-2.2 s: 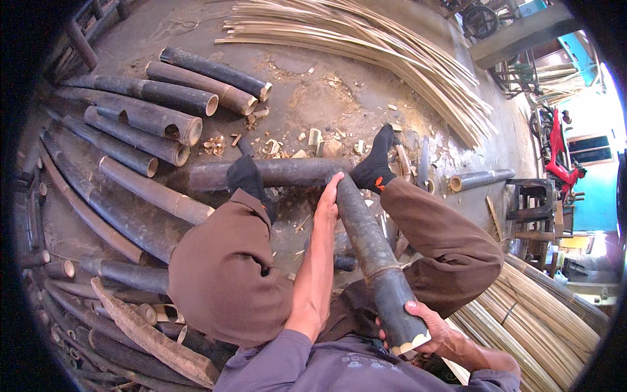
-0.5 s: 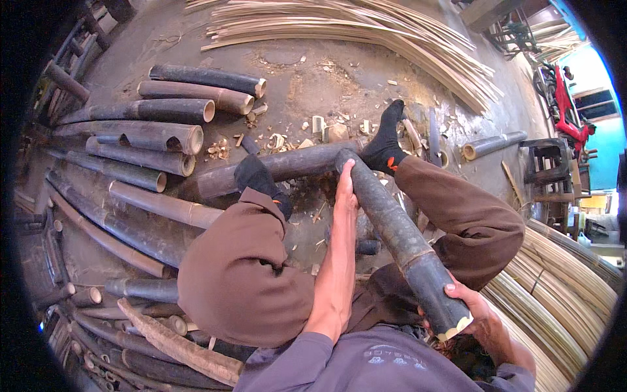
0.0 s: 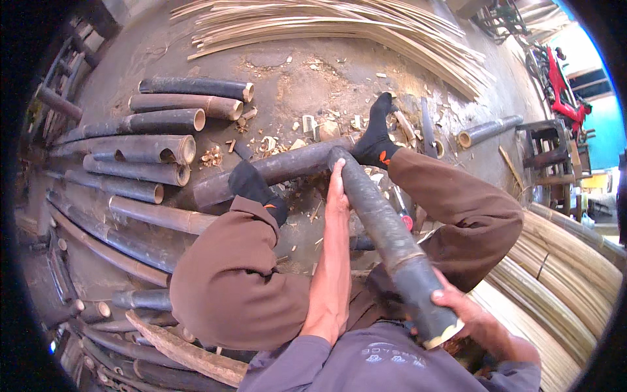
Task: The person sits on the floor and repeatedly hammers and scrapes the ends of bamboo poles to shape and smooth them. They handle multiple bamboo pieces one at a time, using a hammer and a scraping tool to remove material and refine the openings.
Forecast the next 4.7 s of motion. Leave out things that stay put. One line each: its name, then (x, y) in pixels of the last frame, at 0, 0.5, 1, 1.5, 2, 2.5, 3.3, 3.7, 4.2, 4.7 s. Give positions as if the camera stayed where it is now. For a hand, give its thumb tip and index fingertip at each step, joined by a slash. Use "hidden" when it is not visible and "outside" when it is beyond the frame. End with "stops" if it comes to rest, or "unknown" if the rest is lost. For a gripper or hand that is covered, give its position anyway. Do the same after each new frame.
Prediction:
dark bamboo pole with carved ends: (392, 245) (431, 226) (489, 157) (456, 154) stops
dark bamboo tube with a round side hole: (272, 170) (272, 170) (272, 170) (269, 171) (269, 172) (268, 175) (266, 179) (265, 182) (268, 180) (263, 183)
curved carving knife with black wrapped handle: hidden (377, 209) (377, 209) (377, 209) (377, 209) (368, 161) (332, 189) (326, 178) (344, 189) (351, 180)
left hand: (341, 159)/(354, 164) (366, 137)/(388, 140) (288, 141)/(289, 141) (304, 180)/(301, 147) (304, 179)/(304, 146) (307, 181)/(303, 152) (324, 162)/(305, 149) (327, 155)/(305, 151) (342, 155)/(313, 147) (333, 156)/(311, 148)
right hand: (442, 294)/(426, 268) (492, 330)/(481, 276) (479, 216)/(500, 197) (497, 198)/(499, 193) (365, 227)/(369, 195) (363, 177)/(371, 167) (332, 181)/(329, 189) (324, 172)/(323, 179) (344, 172)/(337, 189) (345, 164)/(342, 177)

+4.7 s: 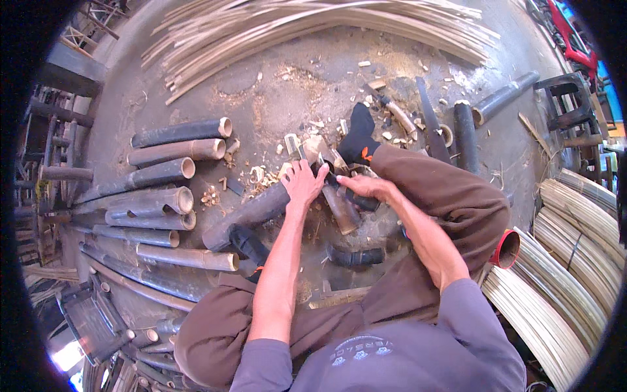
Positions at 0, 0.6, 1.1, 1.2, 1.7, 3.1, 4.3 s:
curved carving knife with black wrapped handle: (351, 190) (322, 190) (314, 224) (313, 226) (333, 214) (350, 163) (362, 199)
left hand: (327, 169)/(305, 163) (313, 194)/(296, 164) (319, 192)/(293, 164) (322, 195)/(293, 165) (323, 196)/(295, 166) (315, 198)/(301, 167) (304, 176)/(285, 163)
right hand: (339, 177)/(344, 187) (319, 183)/(321, 188) (317, 202)/(313, 212) (318, 204)/(314, 214) (332, 202)/(335, 204) (355, 173)/(353, 159) (357, 196)/(368, 182)

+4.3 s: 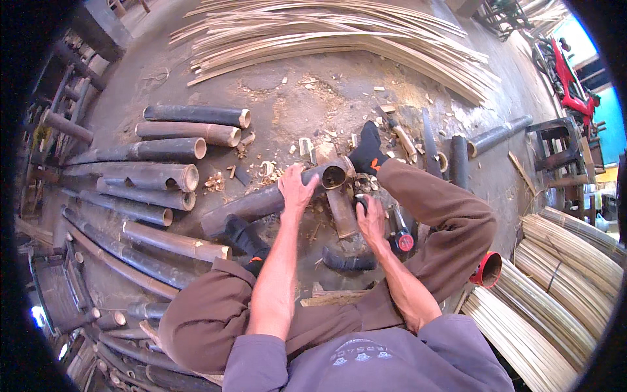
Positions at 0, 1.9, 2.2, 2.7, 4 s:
dark bamboo tube with a round side hole: (274, 198) (322, 178) stops
curved carving knife with black wrapped handle: (364, 209) (375, 233) stops
left hand: (315, 178)/(301, 163) (324, 196)/(317, 160) (311, 200)/(302, 165) (317, 198)/(311, 167) (316, 195)/(310, 165)
right hand: (360, 205)/(371, 194) (342, 235)/(353, 211) (343, 235)/(355, 211) (344, 235)/(356, 209) (378, 228)/(372, 230)

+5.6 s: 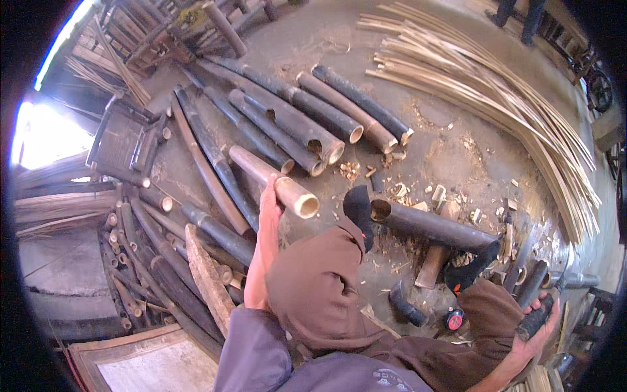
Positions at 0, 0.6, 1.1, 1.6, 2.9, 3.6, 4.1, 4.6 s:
curved carving knife with black wrapped handle: (544, 309) (525, 306) (483, 305) (462, 298) (403, 287) (401, 265) stops
light brown bamboo pole: (273, 180) (357, 28) (487, 151) (489, 175) (457, 144) (458, 172) stops
left hand: (269, 176)/(282, 178) (347, 5)/(359, 13) (503, 139)/(491, 130) (501, 191)/(493, 171) (445, 186)/(430, 166) (447, 203)/(444, 193) (406, 315)/(408, 310) (421, 321)/(433, 301)
right hand: (559, 300)/(549, 294) (533, 309)/(531, 300) (480, 303)/(489, 295) (460, 295)/(465, 290) (398, 300)/(411, 285) (438, 277)/(443, 265) (532, 340)/(531, 338) (483, 337)/(485, 335)

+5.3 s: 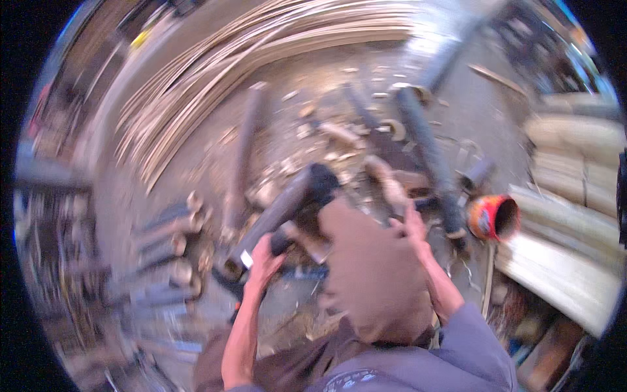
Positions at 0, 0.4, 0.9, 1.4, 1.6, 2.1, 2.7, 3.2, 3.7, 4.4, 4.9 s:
chisel with thick black handle: (268, 247) (310, 216) (325, 196) (315, 189) (315, 189) (305, 188) (310, 185) (313, 180) (310, 194) (207, 223) (245, 250)
curved wooden club mallet: (392, 191) (412, 185) (537, 143) (406, 161) (406, 157) (465, 145) (472, 142) (356, 179) (321, 182) (239, 165) (169, 231)
left hand: (284, 253)/(273, 235) (328, 219)/(309, 204) (346, 201)/(328, 187) (335, 192)/(320, 181) (335, 192)/(318, 180) (325, 189)/(309, 179) (327, 190)/(311, 179) (327, 189)/(311, 177) (326, 194)/(310, 181) (210, 211)/(211, 204) (249, 245)/(240, 243)
right hand: (391, 217)/(405, 203) (446, 203)/(453, 196) (535, 186)/(518, 176) (450, 202)/(452, 193) (445, 200)/(456, 184) (474, 181)/(471, 170) (417, 166)/(424, 159) (377, 184)/(393, 168) (352, 208)/(362, 187) (284, 208)/(288, 154) (219, 262)/(188, 216)

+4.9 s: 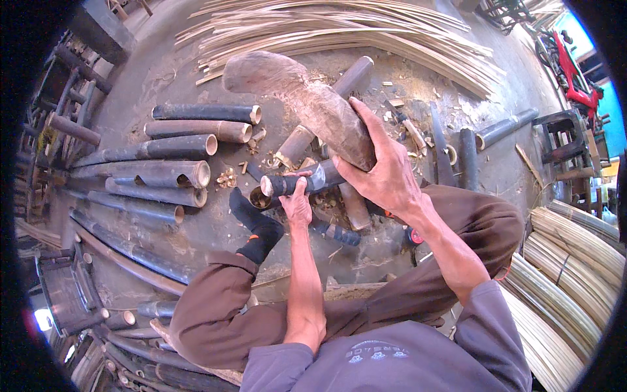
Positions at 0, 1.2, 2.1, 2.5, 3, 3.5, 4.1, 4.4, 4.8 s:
chisel with thick black handle: (296, 183) hidden hidden hidden hidden (375, 173) (359, 154) (346, 163) (357, 174)
curved wooden club mallet: (309, 101) (96, 184) (97, 149) (86, 132) (85, 153) (426, 89) (499, 161) (486, 157) (480, 155)
left hand: (305, 180)/(294, 174) (312, 179)/(293, 172) (320, 176)/(303, 169) (321, 179)/(308, 167) (320, 183)/(313, 174) (384, 172)/(377, 159) (365, 162)/(364, 149) (346, 172)/(349, 155) (365, 187)/(361, 173)
right hand: (343, 160)/(359, 99) (178, 196)/(138, 139) (192, 177)/(154, 126) (256, 183)/(222, 142) (237, 183)/(205, 133) (439, 154)/(458, 116) (483, 196)/(495, 183) (472, 191)/(484, 178) (468, 187)/(476, 177)

